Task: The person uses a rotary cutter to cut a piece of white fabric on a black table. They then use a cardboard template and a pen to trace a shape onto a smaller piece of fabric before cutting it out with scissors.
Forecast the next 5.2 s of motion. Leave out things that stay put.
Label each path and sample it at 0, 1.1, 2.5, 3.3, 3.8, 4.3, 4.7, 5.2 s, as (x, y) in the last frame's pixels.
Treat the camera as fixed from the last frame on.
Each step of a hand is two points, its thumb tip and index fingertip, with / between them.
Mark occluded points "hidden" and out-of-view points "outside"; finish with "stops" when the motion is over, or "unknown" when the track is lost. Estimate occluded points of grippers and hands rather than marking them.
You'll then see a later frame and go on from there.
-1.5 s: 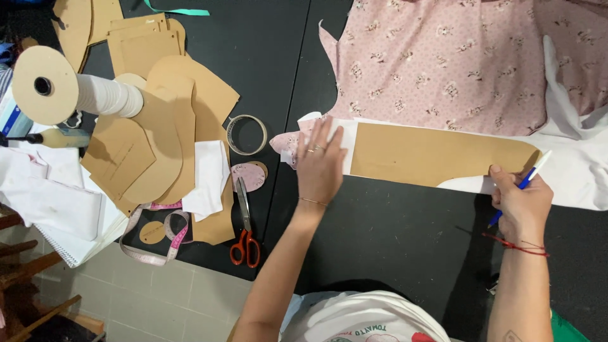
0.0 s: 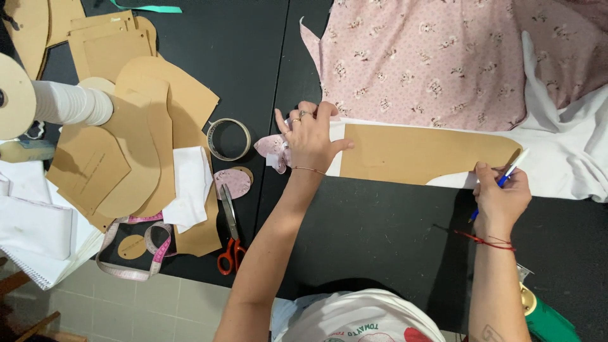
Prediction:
long tapered cardboard template: (426, 155) (426, 149) (428, 153) (439, 154) stops
blue and white pen: (502, 182) (368, 161) (398, 147) (404, 116) (407, 123) (523, 149) (538, 172) (448, 191)
pink floral fabric with white reverse: (437, 81) (440, 74) (459, 76) stops
left hand: (354, 148)/(332, 117) (345, 159)/(346, 152) (383, 188)/(391, 175) (382, 169)/(384, 159) (390, 168)/(393, 150) (403, 165)/(412, 146) (466, 162)/(488, 164) (468, 155)/(490, 153)
right hand: (482, 162)/(495, 171) (350, 174)/(366, 138) (385, 154)/(383, 146) (389, 110)/(386, 109) (407, 121)/(400, 119) (530, 143)/(524, 139) (560, 168)/(554, 165) (479, 200)/(487, 190)

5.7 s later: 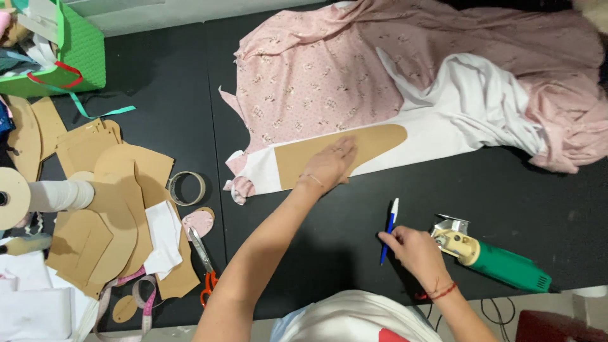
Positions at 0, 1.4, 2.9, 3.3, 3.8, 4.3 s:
long tapered cardboard template: (342, 153) (327, 241) stops
green electric rotary cutter: (489, 257) (291, 234) (341, 234) (338, 215) (338, 195) (366, 182)
left hand: (346, 186)/(356, 149) (261, 180)/(255, 158) (304, 182)/(311, 168) (315, 179)/(322, 166) (315, 176)/(322, 163) (313, 173)/(322, 163)
right hand: (383, 235)/(396, 241) (267, 236)/(289, 232) (320, 224)/(334, 228) (320, 199)/(332, 205) (326, 167)/(337, 189) (361, 157)/(357, 176)

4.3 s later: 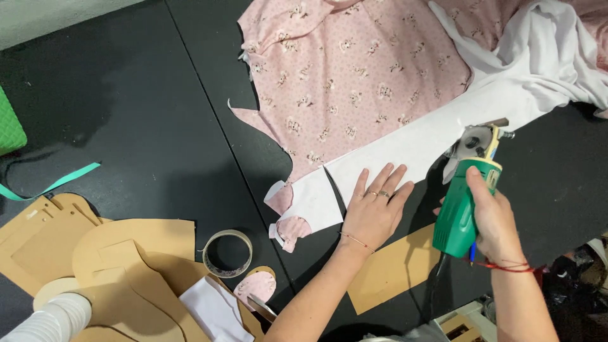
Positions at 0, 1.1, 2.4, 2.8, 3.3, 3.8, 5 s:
green electric rotary cutter: (467, 193) (518, 169) (541, 103) (525, 87) (502, 87) (475, 94) (410, 119)
left hand: (402, 199)/(412, 184) (409, 205)/(419, 190) (459, 170)/(455, 149) (458, 169)/(451, 147) (454, 169)/(451, 149) (453, 167)/(450, 147) (451, 169)/(444, 151)
right hand: (471, 170)/(453, 188) (504, 156)/(503, 168) (530, 121)/(515, 95) (525, 112)/(503, 86) (508, 113)/(494, 90) (483, 123)/(447, 96) (425, 145)/(389, 116)

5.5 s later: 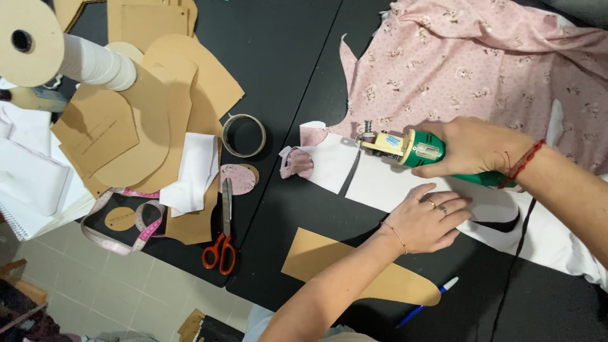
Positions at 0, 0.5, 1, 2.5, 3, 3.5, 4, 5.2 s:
green electric rotary cutter: (426, 152) (430, 174) (502, 341) hidden hidden hidden hidden hidden
tapered white fabric piece: (416, 190) (409, 197) (429, 200) (264, 219) (251, 212) (239, 215) (291, 228) (430, 301)
tapered white fabric piece: hidden hidden hidden outside outside outside outside (240, 327)
folded white fabric rectangle: (33, 179) (33, 179) (33, 179) (1, 169) outside (93, 197) (83, 198) (83, 198)
left hand: (456, 226)/(466, 212) (363, 188)/(358, 169) (376, 208)/(359, 201) (31, 196)/(18, 193) outside (38, 199)/(31, 181) outside (254, 324)/(252, 317)
right hand: (416, 177)/(411, 132) (424, 202)/(434, 168) outside (207, 236)/(231, 213) (188, 227)/(211, 204) (169, 229)/(195, 202) (256, 243)/(272, 221) outside/(436, 332)

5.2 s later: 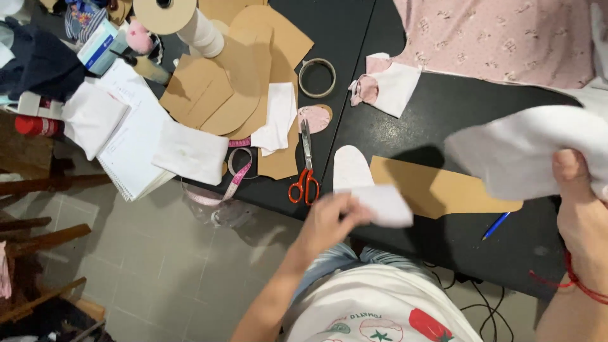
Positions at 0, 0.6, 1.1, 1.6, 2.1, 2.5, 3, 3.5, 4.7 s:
tapered white fabric piece: (532, 152) (359, 200) (358, 193) (355, 170) (284, 188) (174, 150) (141, 133) (186, 146) (142, 138)
tapered white fabric piece: (366, 190) (339, 204) hidden hidden hidden hidden hidden hidden hidden
folded white fabric rectangle: (191, 152) (191, 152) (191, 152) (191, 152) (191, 152) (191, 152) (191, 152) (214, 149) (167, 156)
left hand: (364, 212)/(360, 209) (352, 256)/(339, 257) (361, 221)/(346, 220) (357, 210)/(357, 192) (257, 190)/(249, 172) (151, 150)/(135, 144) (125, 136)/(109, 126) (213, 168)/(177, 130) (250, 172)/(261, 161)
right hand: (558, 151)/(559, 127) (379, 246)/(351, 236) (365, 254)/(362, 214) (372, 203)/(380, 197) (338, 163)/(340, 167) (273, 168)/(271, 168) (258, 178)/(259, 178) (317, 175)/(321, 167) (427, 193)/(444, 162)

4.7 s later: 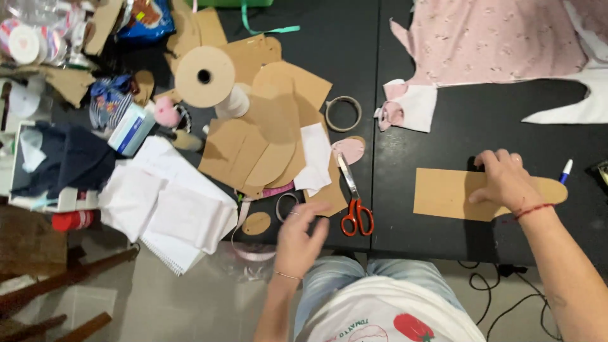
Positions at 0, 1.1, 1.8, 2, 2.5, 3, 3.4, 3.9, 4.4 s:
long tapered cardboard template: (485, 194) outside hidden hidden hidden hidden hidden hidden hidden
blue and white pen: (563, 179) (563, 179) (563, 179) (563, 179) (560, 188) (558, 129) (472, 125) (427, 82) (494, 163)
pink floral fabric with white reverse: (508, 48) (508, 48) (508, 48) (508, 48) (508, 48) (543, 1) (516, 17) (501, 25) (500, 30)
left hand: (321, 221)/(329, 208) outside outside outside (418, 122)/(416, 123) (420, 95)/(419, 93) (416, 163)/(417, 160) (394, 133)/(388, 130) (398, 172)/(413, 170)
right hand: (471, 200)/(479, 167) outside outside outside (547, 198)/(563, 208) (513, 132)/(520, 144) (463, 118)/(450, 112) (427, 99)/(429, 91) (481, 181)/(481, 181)

